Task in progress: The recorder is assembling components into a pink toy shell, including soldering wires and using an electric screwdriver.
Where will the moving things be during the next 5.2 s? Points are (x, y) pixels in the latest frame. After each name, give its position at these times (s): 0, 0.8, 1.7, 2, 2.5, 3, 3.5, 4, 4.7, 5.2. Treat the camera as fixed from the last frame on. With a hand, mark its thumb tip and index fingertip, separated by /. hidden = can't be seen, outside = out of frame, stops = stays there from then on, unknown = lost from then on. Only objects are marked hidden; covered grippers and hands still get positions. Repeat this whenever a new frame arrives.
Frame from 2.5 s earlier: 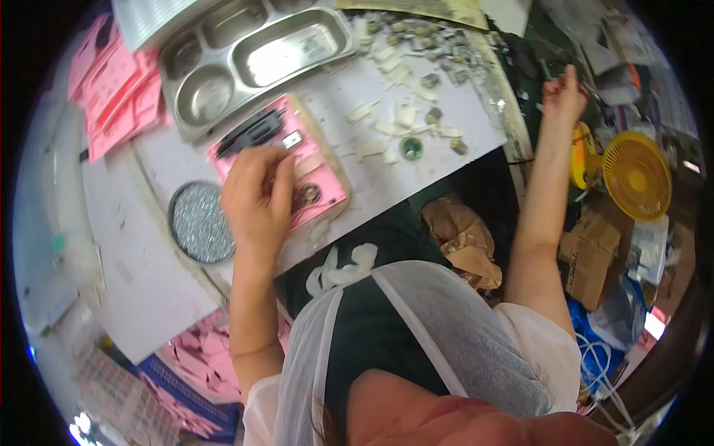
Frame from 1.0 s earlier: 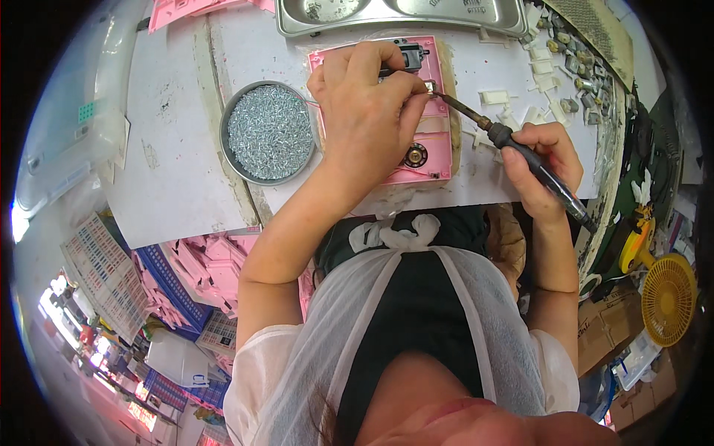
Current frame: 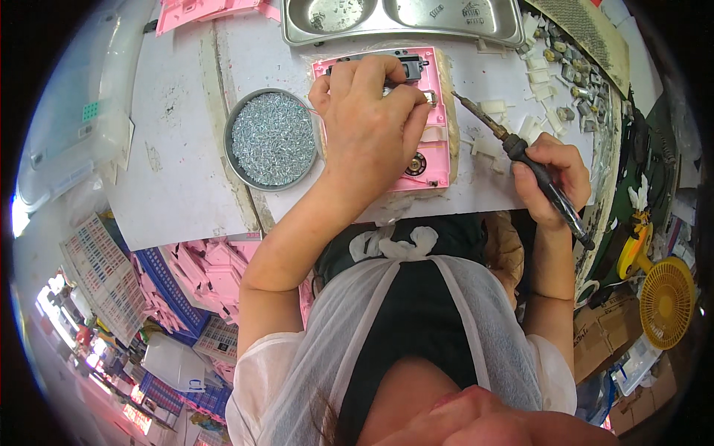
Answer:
black-handled soldering iron: (524, 159) (506, 156) (546, 152) (481, 96) (428, 55) (501, 112) (483, 138) (474, 137) (476, 130) (476, 121)
red and black wire pair: hidden hidden (361, 111) (385, 99) (402, 91) (373, 99) (377, 91) stops
left hand: (422, 109)/(416, 100) (425, 100)/(418, 92) (341, 130)/(333, 115) (391, 100)/(385, 92) (402, 105)/(395, 99) (387, 97)/(377, 92) (382, 94)/(371, 93) stops
right hand: (510, 164)/(531, 150) (492, 157)/(508, 144) (532, 159)/(554, 144) (468, 121)/(481, 79) (411, 91)/(421, 40) (485, 121)/(504, 98) (469, 149)/(483, 125) (461, 145)/(470, 127) (468, 138)/(473, 116) (466, 134)/(474, 111)

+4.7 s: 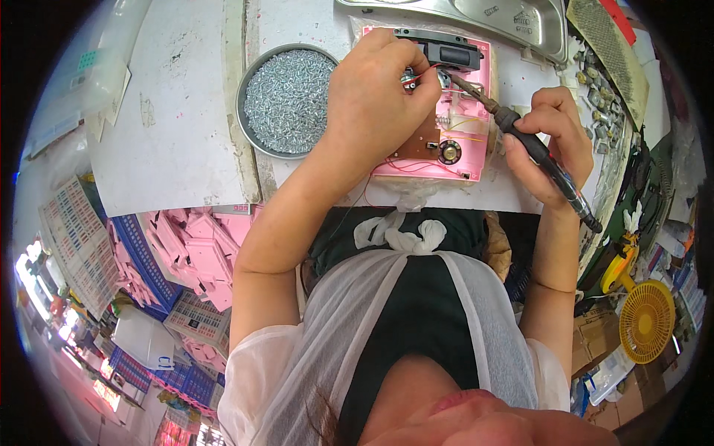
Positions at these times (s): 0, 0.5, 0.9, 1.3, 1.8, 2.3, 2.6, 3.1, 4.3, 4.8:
black-handled soldering iron: (519, 132) (520, 123) (536, 139) (544, 139) (573, 167) (570, 160) (499, 108) (499, 115) (568, 212) (530, 194)
red and black wire pair: (422, 72) (425, 71) (426, 70) (422, 70) (400, 72) stops
thin yellow wires: (460, 128) (460, 128) (460, 128) (460, 128) (473, 128) (463, 126) (468, 125) hidden hidden (449, 140)
left hand: (428, 72)/(418, 69) (429, 74)/(418, 71) (428, 72)/(418, 69) (426, 70)/(418, 66) (462, 136)/(463, 124) (454, 130)/(453, 120) (456, 128)/(450, 115) (458, 131)/(458, 121) (450, 132)/(446, 124) (439, 140)/(435, 134)
right hand: (508, 137)/(521, 118) (506, 134)/(522, 113) (522, 145)/(539, 126) (532, 146)/(550, 129) (559, 170)/(581, 157) (551, 168)/(570, 150) (477, 133)/(495, 99) (480, 121)/(495, 97) (562, 214)/(572, 197) (522, 195)/(530, 181)

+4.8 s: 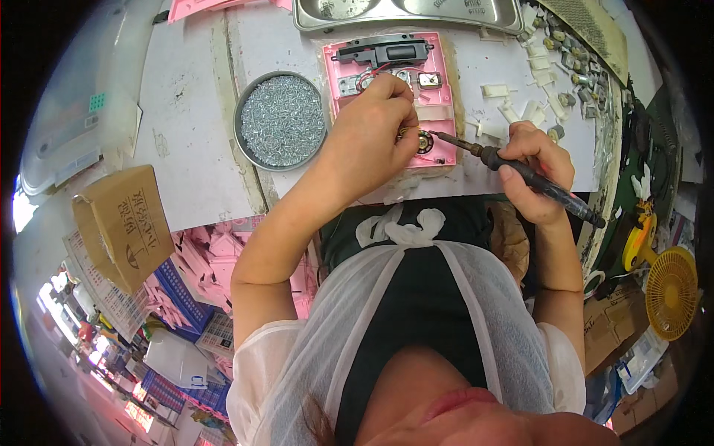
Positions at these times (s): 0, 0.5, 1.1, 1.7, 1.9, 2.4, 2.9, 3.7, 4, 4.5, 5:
black-handled soldering iron: (509, 167) (499, 164) (510, 163) (508, 167) (506, 168) (599, 159) (681, 218) hidden hidden hidden hidden
left hand: (411, 133)/(407, 128) (412, 130)/(409, 122) (415, 130)/(411, 123) (417, 138)/(418, 127) (418, 138)/(422, 128) (415, 138)/(413, 131) (412, 136)/(415, 125) (407, 148)/(416, 130) (413, 88)/(423, 72) (408, 96)/(421, 77) (414, 99)/(435, 78)
right hand: (500, 170)/(506, 154) (490, 167)/(496, 151) (502, 165)/(509, 149) (501, 172)/(508, 154) (498, 170)/(504, 154) (604, 157)/(606, 144) (685, 212)/(683, 213) (438, 151)/(437, 125) (456, 140)/(458, 120) (433, 81)/(454, 78) (450, 80)/(451, 77)

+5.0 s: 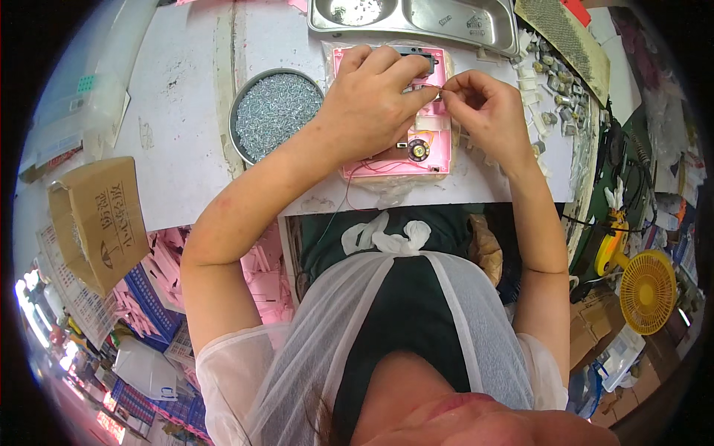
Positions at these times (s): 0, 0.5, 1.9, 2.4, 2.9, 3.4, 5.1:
left hand: (414, 109)/(436, 92) (415, 109)/(444, 95) (406, 119)/(437, 96) (404, 123)/(435, 99) (370, 119)/(401, 97) (409, 139)/(418, 97) (173, 260)/(130, 287)
right hand: (448, 95)/(448, 92) (453, 99)/(455, 97) (455, 95)/(458, 98) (451, 96)/(454, 94) (438, 101)/(439, 83) (448, 94)/(449, 78) (544, 151)/(554, 127)

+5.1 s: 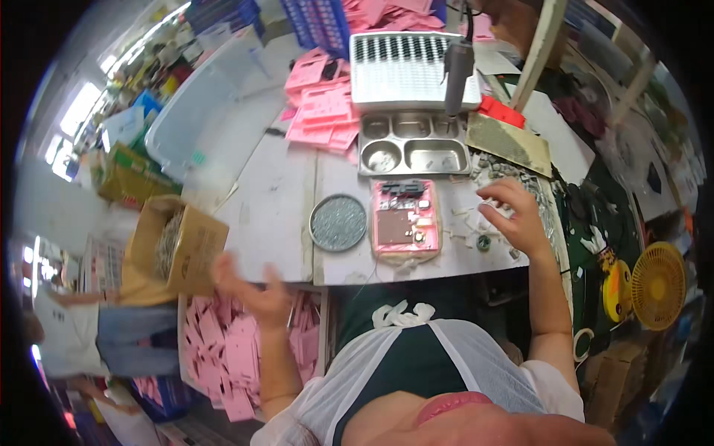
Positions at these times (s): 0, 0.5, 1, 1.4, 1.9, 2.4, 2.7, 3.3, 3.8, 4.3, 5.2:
pink plastic back cover: (327, 106) (327, 106) (327, 106) (327, 106) (327, 106) (327, 106) (327, 106) (327, 106) (327, 106) (327, 106) (402, 161)
left hand: (261, 280)/(227, 272) (343, 249)/(331, 226) (323, 242)/(311, 224) (326, 241)/(315, 224) (333, 191)/(375, 202) (421, 246)/(423, 216) (403, 253)/(414, 221) (398, 257)/(423, 220) (403, 258)/(427, 225) (330, 131)/(317, 126) (378, 222)/(367, 187)
right hand: (485, 211)/(484, 195) (554, 134)/(556, 134) (578, 141)/(584, 143) (555, 128)/(564, 133) (668, 231)/(644, 270) (450, 213)/(452, 203) (433, 220)/(438, 211) (439, 220)/(440, 209) (497, 223)/(497, 215) (511, 202)/(509, 196) (406, 171)/(398, 163)

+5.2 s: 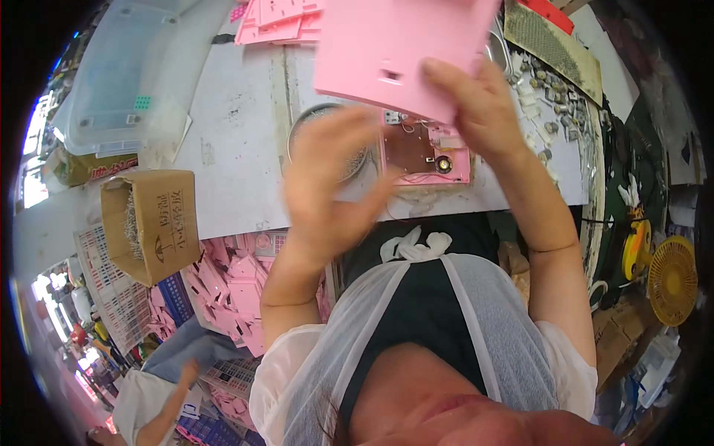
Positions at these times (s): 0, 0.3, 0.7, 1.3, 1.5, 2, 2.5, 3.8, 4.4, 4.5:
pink plastic back cover: (399, 45) (404, 64) (546, 108) (432, 129) (421, 134) stops
grey electric screwdriver: hidden hidden hidden hidden hidden hidden hidden (590, 191) (598, 203) (600, 206)
left hand: (377, 155)/(355, 107) (381, 120)/(355, 71) (419, 169)/(429, 122) (394, 152)/(386, 112) (391, 164)/(377, 128) (359, 154)/(350, 139) (329, 139)/(325, 134) (447, 172)/(441, 169) (460, 192)/(454, 189) (460, 193)/(454, 191)
right hand: (423, 76)/(404, 57) (462, 81)/(456, 50) (577, 139)/(571, 111) (456, 157)/(480, 115) (446, 156)/(456, 112) (485, 126)/(486, 100) unknown

